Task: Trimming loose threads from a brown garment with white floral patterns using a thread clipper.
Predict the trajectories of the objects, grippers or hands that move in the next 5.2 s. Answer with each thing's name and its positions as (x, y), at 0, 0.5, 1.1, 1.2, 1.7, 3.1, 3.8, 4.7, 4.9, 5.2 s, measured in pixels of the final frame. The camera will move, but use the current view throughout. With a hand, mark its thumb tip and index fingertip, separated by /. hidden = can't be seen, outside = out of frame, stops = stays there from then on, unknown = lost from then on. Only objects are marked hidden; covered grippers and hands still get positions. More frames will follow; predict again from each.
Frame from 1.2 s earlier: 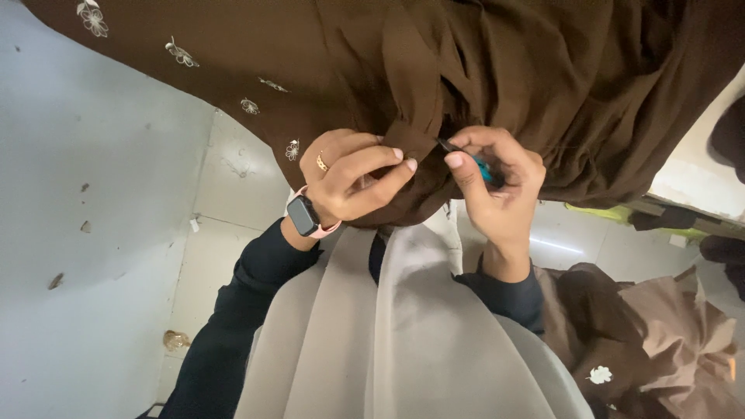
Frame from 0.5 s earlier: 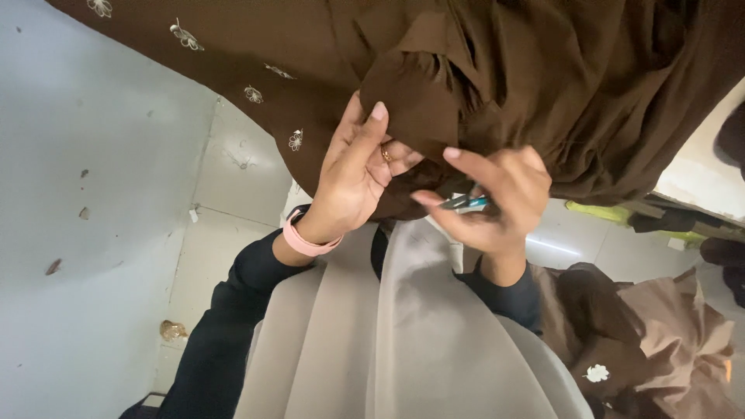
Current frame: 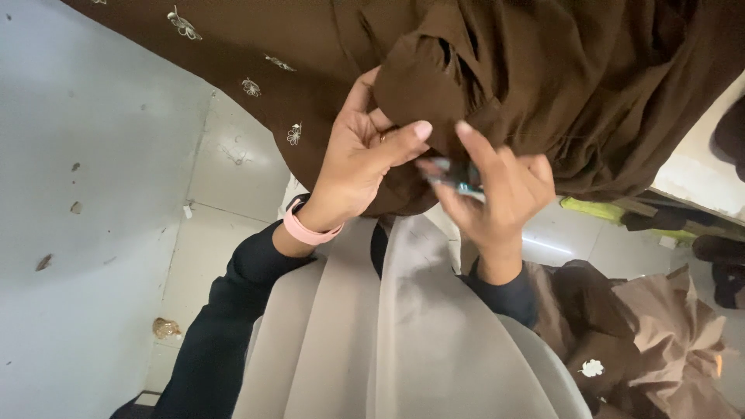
teal and black thread clipper: (454, 183) (501, 129) (524, 114) (522, 114) (495, 145) (504, 157) (524, 185) (495, 160) (492, 154) (512, 175)
left hand: (421, 129)/(400, 72) (456, 161)/(426, 112) (393, 82)/(393, 61) (446, 105)/(431, 88) (455, 111)/(447, 120) (360, 119)/(359, 88) (376, 117)/(378, 110) (427, 129)/(417, 147) (431, 131)/(418, 151) (422, 131)/(418, 135)
right hand: (455, 159)/(456, 139) (466, 116)/(472, 130) (504, 104)/(509, 130) (501, 106)/(508, 138) (494, 132)/(510, 125) (457, 141)/(476, 117) (488, 146)/(484, 151) (472, 151)/(495, 141) (470, 147)/(486, 138) (449, 171)/(489, 147)

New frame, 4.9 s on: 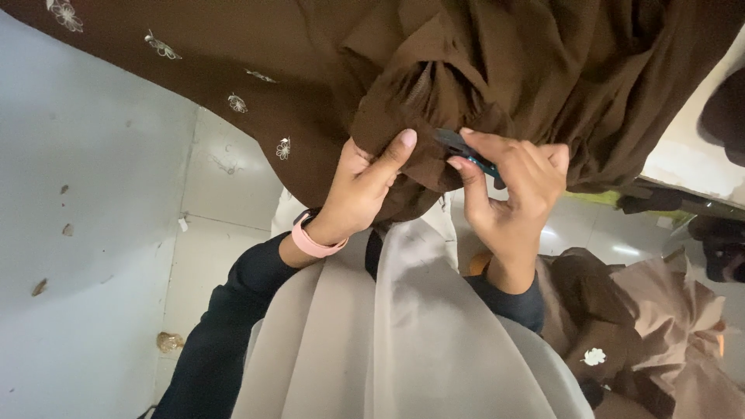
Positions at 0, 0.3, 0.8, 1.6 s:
teal and black thread clipper: (470, 155) (491, 175) (485, 171) (555, 135)
left hand: (409, 135)/(397, 156) (401, 134)/(398, 139) (374, 104)/(354, 68) (395, 86)/(428, 60)
right hand: (448, 149)/(463, 139) (429, 175)/(467, 148) (438, 158)/(481, 117) (521, 103)/(527, 112)

